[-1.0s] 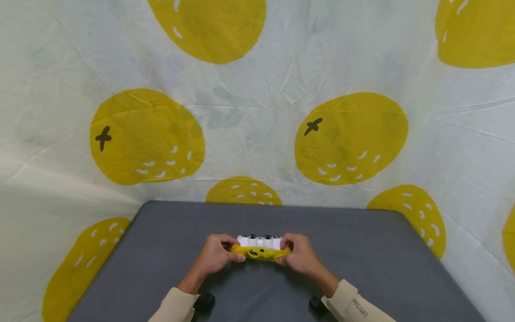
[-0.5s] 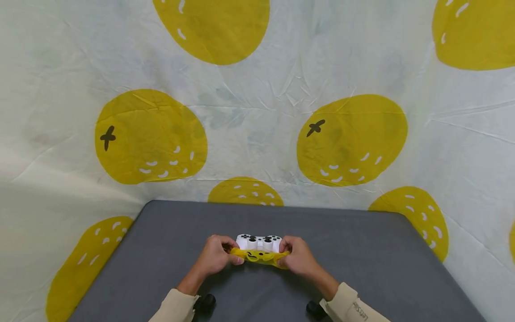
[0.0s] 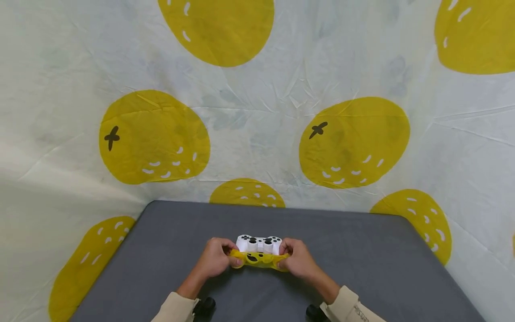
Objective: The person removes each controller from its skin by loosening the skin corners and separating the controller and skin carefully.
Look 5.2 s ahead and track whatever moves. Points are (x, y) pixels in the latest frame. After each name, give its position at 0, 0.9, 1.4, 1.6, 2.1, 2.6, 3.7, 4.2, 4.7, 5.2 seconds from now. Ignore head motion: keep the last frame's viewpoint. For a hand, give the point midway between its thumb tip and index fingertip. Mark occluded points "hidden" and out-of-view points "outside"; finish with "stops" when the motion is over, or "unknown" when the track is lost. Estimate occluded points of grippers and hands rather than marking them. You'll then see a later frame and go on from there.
yellow silicone controller skin: (260, 259) (265, 257) (267, 260) (265, 266) (269, 275) (268, 286) (268, 276) (263, 263) (264, 263) (268, 267)
left hand: (245, 259) (254, 258) (260, 255) (261, 253) (261, 257) (265, 261) (265, 257) (253, 251) stops
right hand: (285, 264) (284, 256) (286, 249) (285, 252) (288, 266) (290, 280) (285, 248) (284, 250) (285, 258) (291, 257)

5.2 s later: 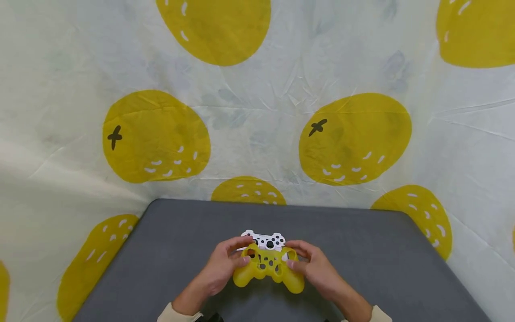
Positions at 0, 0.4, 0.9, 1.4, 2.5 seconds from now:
yellow silicone controller skin: (268, 265) (271, 257) (280, 249) (294, 247) (317, 247)
left hand: (256, 251) (259, 247) (267, 240) (280, 238) (304, 239)
right hand: (290, 256) (295, 251) (304, 242) (316, 238) (338, 237)

